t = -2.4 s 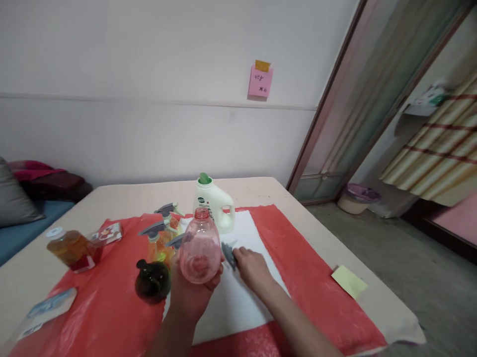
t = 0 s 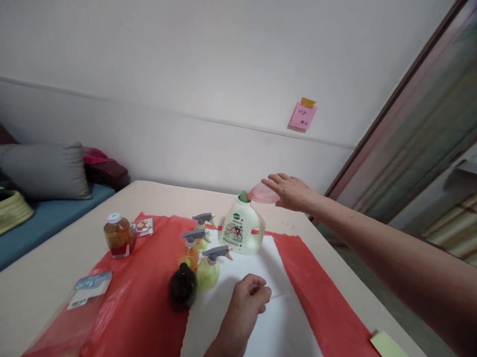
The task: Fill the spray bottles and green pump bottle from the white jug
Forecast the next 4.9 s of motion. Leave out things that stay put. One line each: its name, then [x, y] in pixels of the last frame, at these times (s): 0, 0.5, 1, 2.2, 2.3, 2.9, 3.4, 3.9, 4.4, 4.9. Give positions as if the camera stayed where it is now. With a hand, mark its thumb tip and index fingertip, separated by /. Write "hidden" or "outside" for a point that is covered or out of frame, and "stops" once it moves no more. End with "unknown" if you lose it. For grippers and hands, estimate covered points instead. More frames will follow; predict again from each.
translucent pink spray bottle: [264, 193] [260, 187] [257, 186] [247, 255] [249, 259] [250, 260] [256, 279] [265, 283] stops
grey and green spray head with tube: hidden hidden hidden [262, 298] [262, 298] [260, 290] [351, 256] [314, 256] [328, 256] [303, 260]
left hand: [272, 287]/[269, 286] [271, 284]/[267, 284] [268, 281]/[264, 282] [262, 271]/[238, 250] [261, 270]/[239, 249] [260, 278]/[236, 249] [257, 302]/[243, 264] [267, 306]/[252, 263] [264, 308]/[253, 266] [266, 307]/[256, 266]
right hand: [279, 199]/[261, 183] [278, 186]/[257, 178] [270, 181]/[249, 182] [259, 274]/[258, 247] [270, 271]/[259, 251] [271, 295]/[263, 291] [342, 265]/[335, 262] [313, 269]/[304, 263] [321, 266]/[317, 262] [298, 274]/[291, 262]

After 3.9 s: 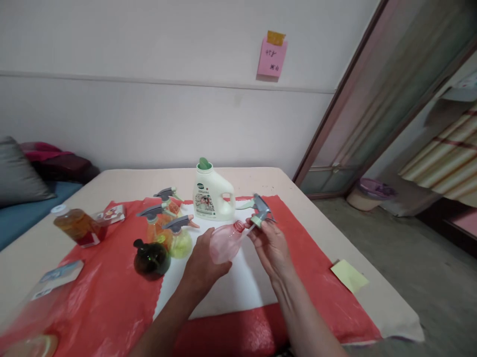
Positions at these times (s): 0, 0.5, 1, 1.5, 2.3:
grey and green spray head with tube: [260, 208] [276, 206] [252, 215] [253, 219] [265, 219]
right hand: [261, 221]/[256, 218] [271, 217]/[271, 214] [248, 229]/[246, 219] [243, 229]/[244, 220] [260, 221]/[258, 219]

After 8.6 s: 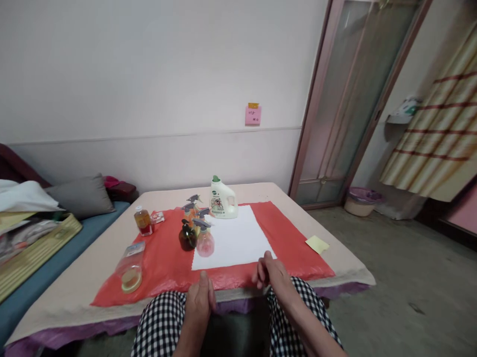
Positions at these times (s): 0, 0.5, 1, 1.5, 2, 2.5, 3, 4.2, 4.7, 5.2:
translucent pink spray bottle: [205, 244] [205, 244] [205, 244] [205, 244] [205, 244] [205, 244] [205, 244] [219, 244] [235, 252] [227, 255]
grey and green spray head with tube: [202, 224] [202, 224] [202, 224] [202, 224] [202, 224] [202, 224] [202, 224] [206, 223] [217, 225] [210, 230]
white jug with green spout: [222, 199] [222, 199] [222, 199] [222, 199] [222, 199] [226, 201] [226, 213] stops
left hand: [203, 269]/[211, 302] [206, 260]/[214, 293] [221, 259]/[221, 281] [237, 261]/[239, 263] [241, 259]/[243, 261] [241, 260]/[243, 261] [239, 261]/[241, 261] [217, 230]/[214, 227] [229, 242]/[228, 234] [214, 235]/[217, 237]
right hand: [266, 249]/[261, 278] [271, 241]/[270, 271] [254, 250]/[258, 266] [252, 267]/[250, 271] [233, 204]/[237, 197] [231, 202]/[234, 199] [236, 218]/[240, 212] [241, 246]/[241, 254] [245, 242]/[234, 246] [234, 259]/[228, 247]

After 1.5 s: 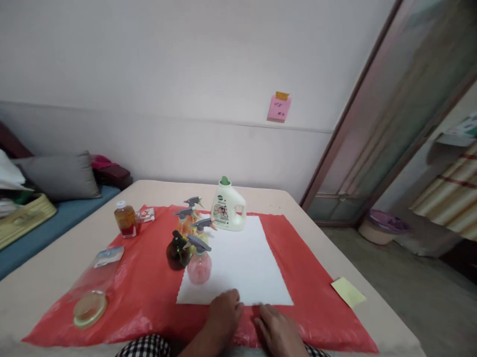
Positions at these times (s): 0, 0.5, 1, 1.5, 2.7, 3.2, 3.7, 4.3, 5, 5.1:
translucent pink spray bottle: [199, 267] [199, 267] [199, 267] [199, 267] [219, 274] [242, 296] [229, 296] [230, 289] stops
grey and green spray head with tube: [198, 244] [198, 244] [198, 244] [198, 244] [205, 245] [222, 255] [210, 257] [200, 255] stops
white jug with green spout: [227, 207] [227, 207] [234, 211] [233, 227] stops
left hand: [241, 304]/[242, 305] [247, 302]/[249, 301] [246, 302]/[249, 300] [243, 303]/[246, 301] [220, 257]/[215, 250] [238, 289]/[235, 268] [215, 266]/[217, 266] [207, 261]/[211, 262] stops
right hand: [261, 316]/[257, 319] [243, 215]/[248, 206] [241, 214]/[245, 209] [246, 238]/[251, 229] [252, 288]/[249, 297] [263, 293]/[242, 288] [241, 317]/[233, 287] [251, 281]/[233, 282] [252, 279]/[237, 283] [247, 291]/[240, 280]

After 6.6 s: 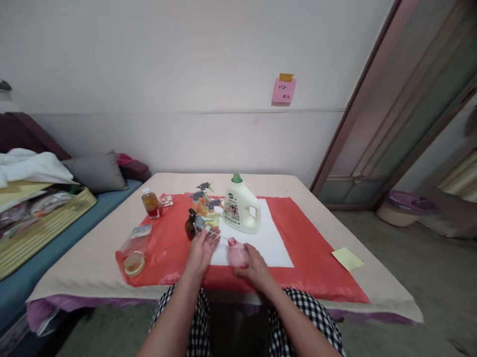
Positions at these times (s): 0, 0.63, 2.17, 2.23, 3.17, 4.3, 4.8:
translucent pink spray bottle: [238, 255] [247, 246] [244, 244] [243, 243] [236, 230] stops
grey and green spray head with tube: [200, 224] [201, 227] [209, 237] stops
white jug with green spout: [241, 206] [241, 206] [241, 206] [241, 206] [241, 206] hidden [289, 215]
left hand: [205, 227]/[209, 227] [210, 229]/[204, 224] [200, 235]/[200, 236] [200, 236]/[200, 237] [237, 229]/[232, 217] [243, 233]/[233, 218] unknown
right hand: [237, 272]/[242, 244] [244, 251]/[253, 237] [243, 248]/[251, 234] [243, 249]/[252, 234] [253, 228]/[254, 222] unknown

